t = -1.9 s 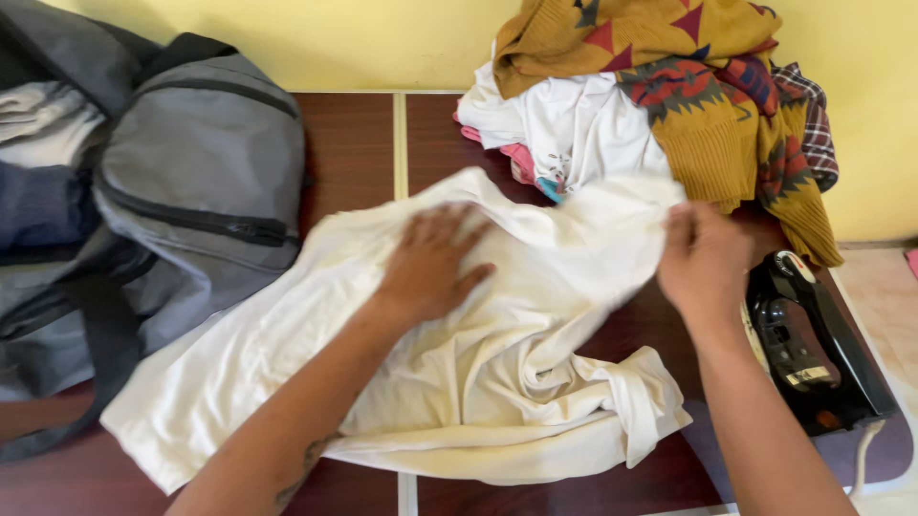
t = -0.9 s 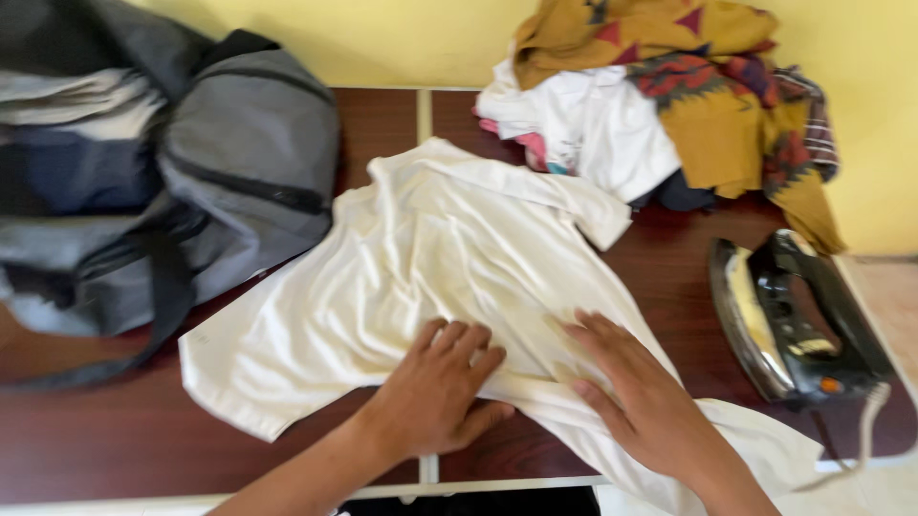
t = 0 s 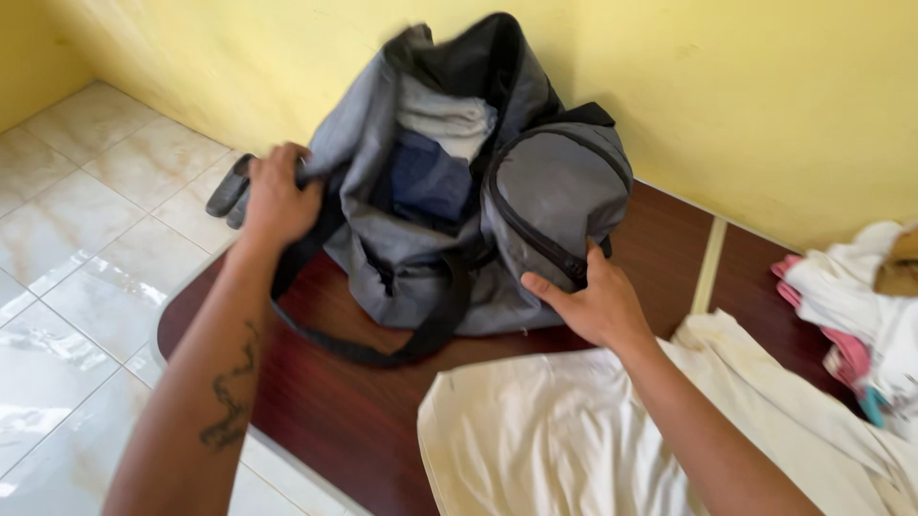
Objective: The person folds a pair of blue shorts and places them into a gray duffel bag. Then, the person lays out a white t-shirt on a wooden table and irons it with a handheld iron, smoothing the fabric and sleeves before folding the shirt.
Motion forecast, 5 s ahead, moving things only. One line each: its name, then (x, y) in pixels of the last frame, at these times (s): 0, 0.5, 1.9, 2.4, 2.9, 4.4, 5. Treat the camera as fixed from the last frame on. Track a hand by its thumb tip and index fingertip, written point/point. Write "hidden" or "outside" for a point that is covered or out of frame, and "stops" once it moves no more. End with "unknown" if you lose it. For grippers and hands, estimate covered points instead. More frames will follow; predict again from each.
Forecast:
white t-shirt: (645, 437) (645, 437) (612, 357) (620, 341) (603, 340) (617, 383) (595, 412)
gray duffel bag: (452, 186) (300, 195) (309, 206) stops
left hand: (325, 172)/(303, 144) (237, 288)/(219, 310) (563, 242)/(551, 177) (568, 269)/(559, 209) (482, 350)/(447, 323) (403, 410)/(384, 364) (351, 414)/(346, 364)
right hand: (529, 279)/(590, 234) (453, 155)/(480, 121) (695, 286)/(736, 260) (666, 233)/(689, 205) (578, 238)/(571, 207) (497, 342)/(507, 288) outside/(469, 441)

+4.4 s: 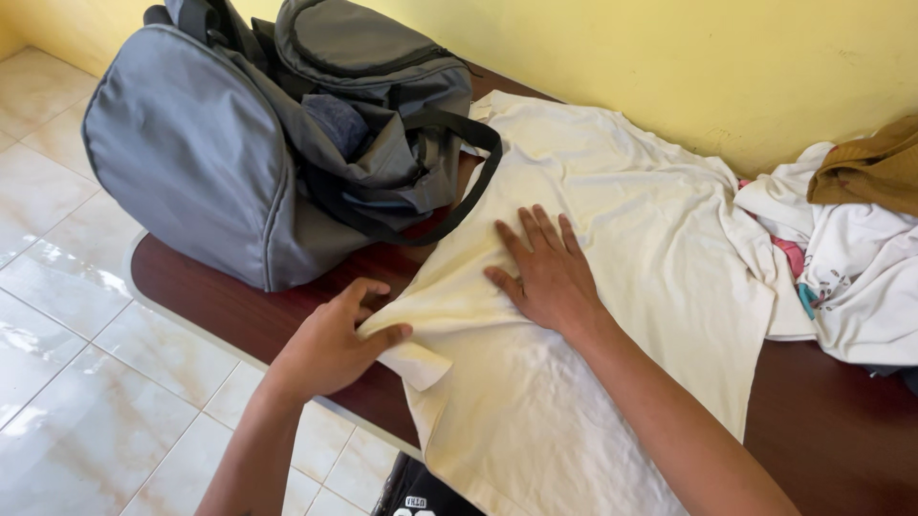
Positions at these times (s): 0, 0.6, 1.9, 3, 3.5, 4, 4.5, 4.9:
white t-shirt: (602, 301) (581, 326) (608, 347) (630, 316) (716, 277) (672, 285) (632, 284) (597, 257)
left hand: (405, 331)/(383, 293) (356, 333)/(348, 291) (490, 399)/(480, 320) (740, 227)/(761, 221) (766, 186)/(777, 174) (719, 227)/(739, 203) (639, 168)/(643, 137) (565, 133)/(564, 102)
right hand: (490, 271)/(498, 221) (461, 438)/(468, 356) (655, 500)/(684, 430) (807, 317)/(823, 335) outside (752, 296)/(777, 249) (693, 211)/(734, 185) (672, 196)/(721, 182)

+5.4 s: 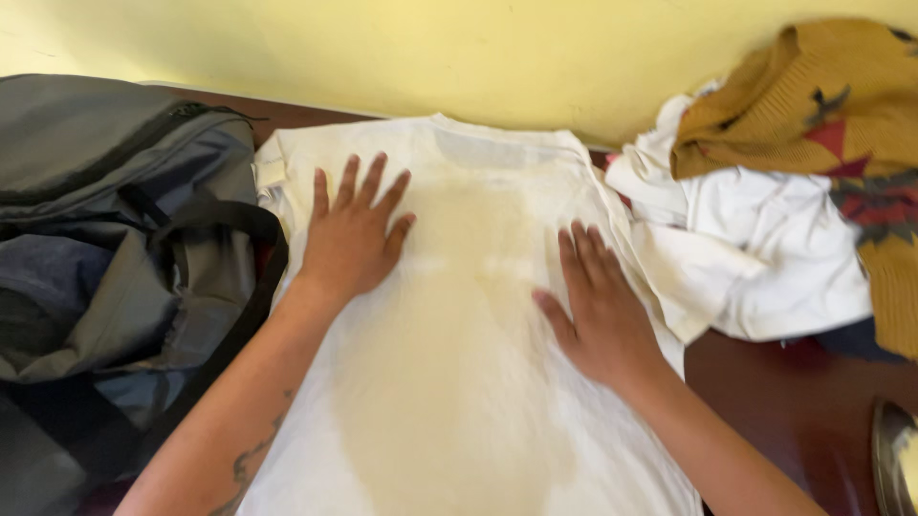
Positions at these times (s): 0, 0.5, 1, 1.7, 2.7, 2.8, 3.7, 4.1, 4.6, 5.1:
white t-shirt: (459, 337) (470, 396) stops
black and chrome iron: (898, 462) (898, 462) (898, 462) (737, 432) (641, 420) (611, 415) (657, 477) (660, 481) (671, 482) (726, 498)
left hand: (406, 221)/(396, 175) (604, 393)/(624, 338) (675, 509)/(687, 436) (669, 347)/(656, 309) (640, 325)/(657, 319) (626, 324)/(647, 312) (570, 383)/(574, 330) outside/(548, 505) outside outside
right hand: (545, 302)/(572, 242) (659, 488)/(700, 405) outside (731, 454)/(804, 413) (626, 476)/(651, 419) (594, 474)/(625, 422) outside/(675, 511) outside/(662, 515) outside outside/(780, 494)

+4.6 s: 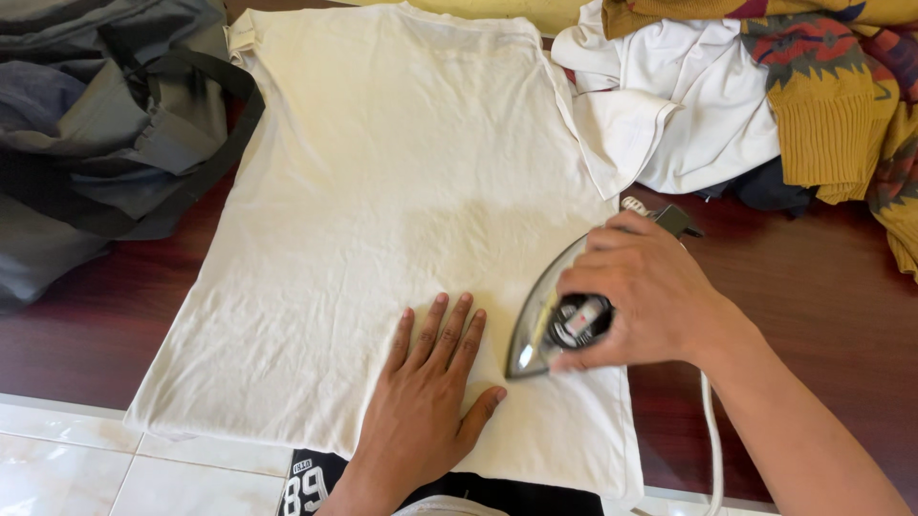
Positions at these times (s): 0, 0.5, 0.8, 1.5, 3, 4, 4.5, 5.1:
black and chrome iron: (591, 298) (631, 305) (590, 402) (623, 373) (605, 340) (587, 300) (617, 246) (576, 296)
left hand: (502, 388)/(475, 310) (495, 387)/(473, 313) (531, 390)/(501, 313) (536, 394)/(505, 314) (512, 356)/(499, 282) (493, 279)/(493, 199) (505, 304)/(497, 207) (480, 267)/(502, 228)
right hand: (564, 358)/(574, 296) (610, 306)/(655, 254) (566, 353)/(590, 290) (601, 328)/(627, 279) (585, 296)/(627, 265) (560, 289)/(573, 232) (583, 224)/(621, 187) (526, 317)/(560, 270)

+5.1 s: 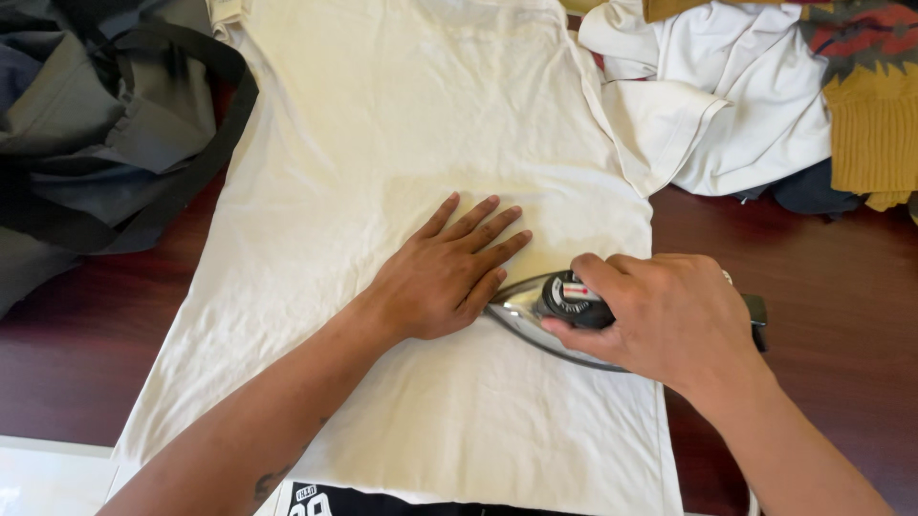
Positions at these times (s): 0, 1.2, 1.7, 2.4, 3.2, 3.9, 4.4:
black and chrome iron: (610, 312) (603, 395) (658, 413) (532, 367) (442, 361) (449, 288) (321, 358)
left hand: (499, 274)/(522, 232) (474, 410)/(465, 331) (476, 416)/(463, 334) (464, 442)/(387, 367) (406, 422)/(314, 352) (406, 423)/(318, 359) (252, 375)/(175, 326)
right hand: (550, 331)/(589, 281) (550, 452)/(576, 418) (625, 494)/(639, 446) (514, 387)/(498, 305) (405, 371)/(429, 305) (397, 277)/(437, 229) (255, 378)/(301, 300)

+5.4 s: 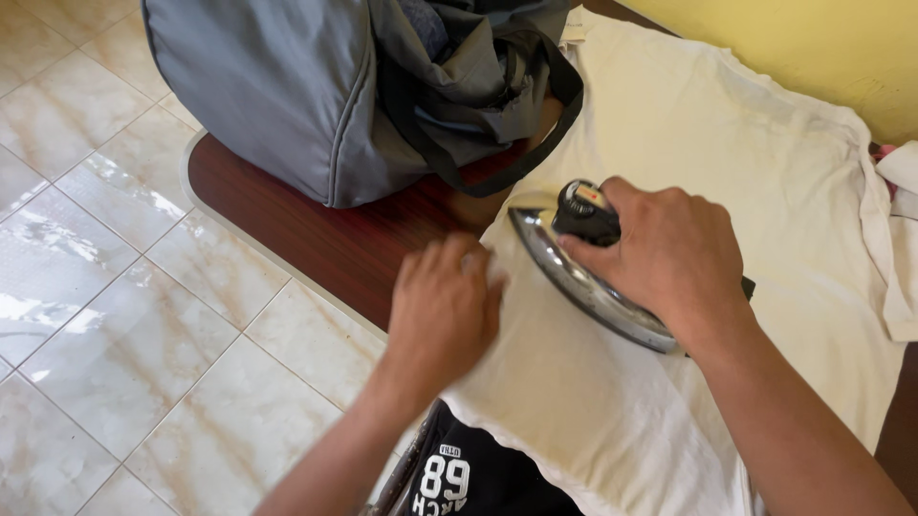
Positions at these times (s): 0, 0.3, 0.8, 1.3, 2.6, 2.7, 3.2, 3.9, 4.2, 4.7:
white t-shirt: (688, 265) (677, 254) (665, 252) stops
black and chrome iron: (610, 269) (614, 279) (618, 264) (620, 254) (557, 296) (553, 306) (541, 326) (571, 367) (560, 381) (595, 413)
left hand: (501, 284)/(484, 255) (517, 200)/(505, 195) (514, 187)/(512, 155) (495, 245)/(518, 188) (484, 204)/(514, 178) (481, 203)/(511, 176) (453, 255)/(484, 217) (457, 288)/(466, 235) (480, 311)/(487, 255) (482, 316)/(489, 257)
right hand: (561, 244)/(617, 216) (565, 266)/(610, 228) (566, 249)/(627, 222) (567, 231)/(630, 212) (514, 306)/(552, 251) (510, 316)/(544, 260) (501, 340)/(531, 281) (529, 400)/(539, 326) (515, 393)/(555, 339) (550, 417)/(601, 368)

